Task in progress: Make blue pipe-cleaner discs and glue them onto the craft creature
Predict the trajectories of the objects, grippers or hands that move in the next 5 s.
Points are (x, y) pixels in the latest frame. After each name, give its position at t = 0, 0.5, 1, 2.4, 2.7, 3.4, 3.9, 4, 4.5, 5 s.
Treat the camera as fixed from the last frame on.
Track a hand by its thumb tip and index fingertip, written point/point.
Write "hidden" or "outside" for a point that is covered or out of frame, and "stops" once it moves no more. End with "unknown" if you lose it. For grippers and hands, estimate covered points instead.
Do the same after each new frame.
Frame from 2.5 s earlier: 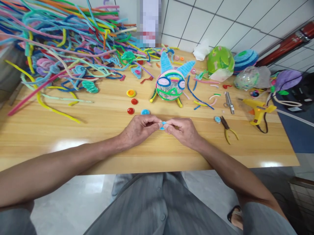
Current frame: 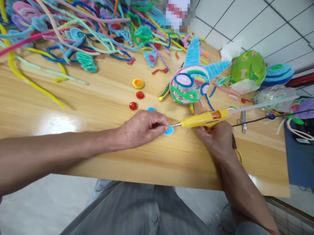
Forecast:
right hand: (199, 125)/(198, 119) (200, 126)/(199, 122) (200, 126)/(200, 125) (199, 126)/(199, 126) (201, 128)/(201, 128) (201, 127)/(199, 123) (200, 127)/(200, 125) stops

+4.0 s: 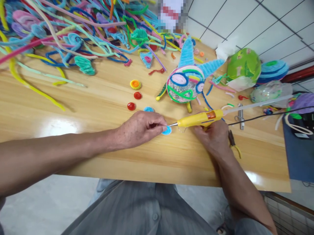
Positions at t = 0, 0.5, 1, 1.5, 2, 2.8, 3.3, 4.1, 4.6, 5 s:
blue pipe-cleaner disc: (166, 130) (166, 131) (167, 130) (167, 129) (167, 128) (165, 129) (168, 129) (166, 121) (167, 122) (167, 124)
yellow hot glue gun: (203, 119) (203, 120) (203, 120) (204, 120) (259, 110) (278, 130) (281, 134) (286, 131) stops
left hand: (165, 128)/(166, 132) (165, 129)/(167, 132) (165, 128)/(166, 132) (166, 126)/(166, 130) (168, 128)/(165, 130) (167, 127)/(164, 130) (167, 129)/(164, 131) (166, 120)/(163, 123) (167, 122)/(165, 125) (166, 123)/(166, 127)
right hand: (197, 125)/(197, 124) (197, 125)/(196, 123) (197, 125)/(197, 124) (198, 126)/(200, 126) (234, 115)/(236, 118) (264, 134)/(281, 143) (263, 139)/(272, 140) (175, 126)/(177, 122) (169, 124)/(169, 129) (169, 126)/(170, 131)

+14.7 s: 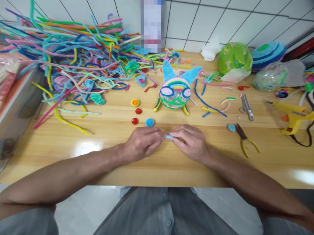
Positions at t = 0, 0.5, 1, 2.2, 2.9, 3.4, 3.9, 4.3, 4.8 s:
right hand: (169, 136)/(167, 137) (169, 136)/(166, 136) (190, 133)/(189, 143) (167, 140)/(168, 134) (168, 139)/(169, 136) (169, 138)/(168, 135) stops

